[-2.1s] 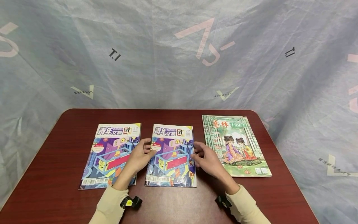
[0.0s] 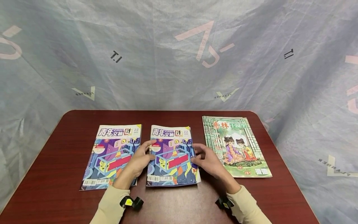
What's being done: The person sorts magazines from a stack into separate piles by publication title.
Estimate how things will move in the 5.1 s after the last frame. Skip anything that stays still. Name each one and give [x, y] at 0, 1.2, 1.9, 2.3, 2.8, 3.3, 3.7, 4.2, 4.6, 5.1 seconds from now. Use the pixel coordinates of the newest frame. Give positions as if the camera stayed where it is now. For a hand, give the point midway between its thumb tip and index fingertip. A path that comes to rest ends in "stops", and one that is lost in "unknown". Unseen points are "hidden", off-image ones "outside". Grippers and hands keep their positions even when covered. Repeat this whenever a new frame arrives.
purple illustrated magazine: [172, 155] [172, 154] [159, 152] [149, 152] [138, 151] [130, 152] [124, 153] [119, 154] stops
left hand: [157, 149] [157, 147] [144, 146] [134, 146] [123, 145] [118, 144] [112, 142] [107, 142] [106, 143] [104, 145]
right hand: [192, 153] [191, 153] [179, 151] [168, 150] [157, 149] [149, 148] [144, 147] [139, 148] [139, 149] [140, 151]

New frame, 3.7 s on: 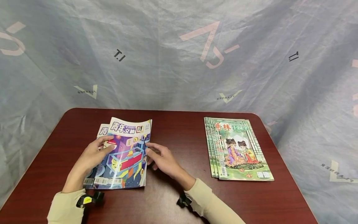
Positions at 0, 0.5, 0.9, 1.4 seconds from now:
left hand: [113, 141] [108, 142] [107, 142] [105, 144]

